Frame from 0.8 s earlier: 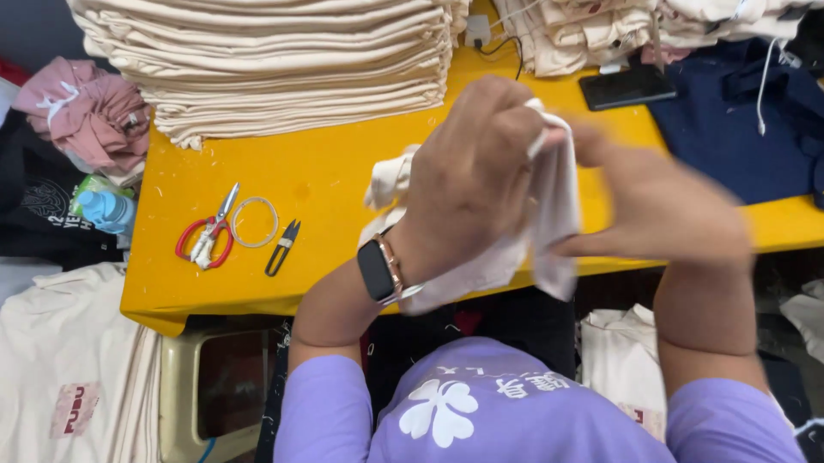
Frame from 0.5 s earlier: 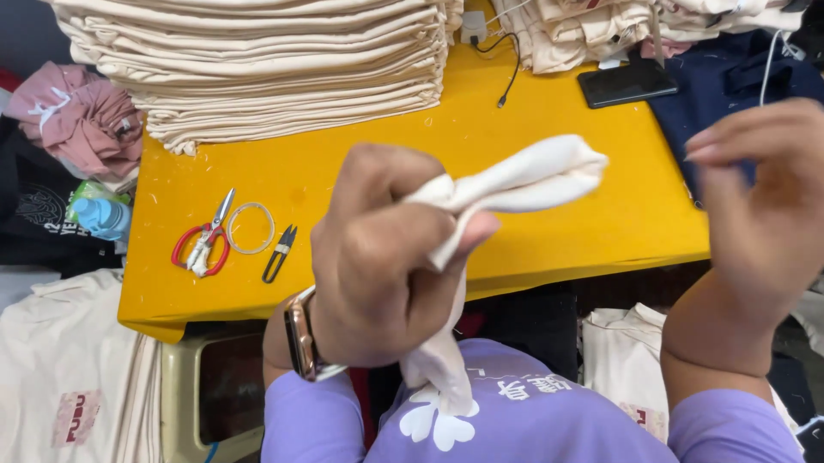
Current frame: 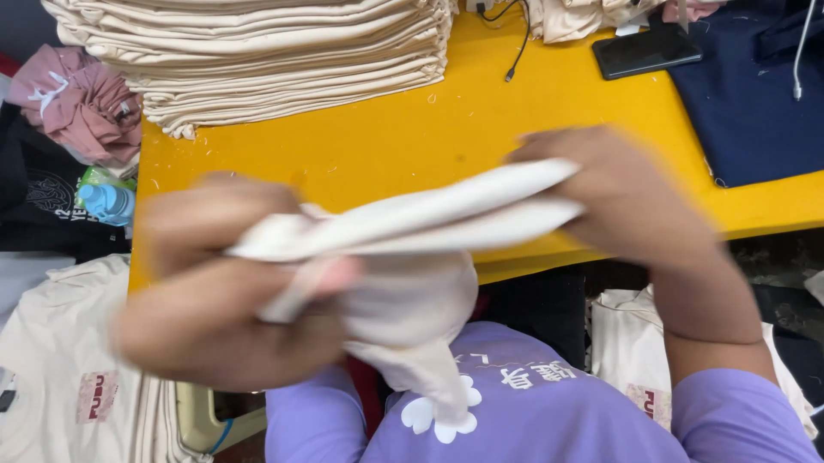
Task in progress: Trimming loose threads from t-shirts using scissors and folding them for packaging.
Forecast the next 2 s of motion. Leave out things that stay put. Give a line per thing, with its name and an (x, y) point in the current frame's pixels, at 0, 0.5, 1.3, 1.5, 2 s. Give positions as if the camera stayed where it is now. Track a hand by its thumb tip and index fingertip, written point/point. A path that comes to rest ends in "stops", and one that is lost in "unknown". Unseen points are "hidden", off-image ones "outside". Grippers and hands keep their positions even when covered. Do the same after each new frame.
cream t-shirt: (412, 270) (532, 208) (519, 205) (536, 190) (543, 161)
left hand: (353, 266)/(324, 260) (393, 96)/(363, 70) (477, 177)/(480, 145) (478, 178)/(485, 156) (484, 186)/(495, 158)
right hand: (541, 196)/(519, 186) (655, 69)/(648, 33) (547, 165)/(548, 139) (602, 142)/(605, 128) (611, 205)/(613, 189)

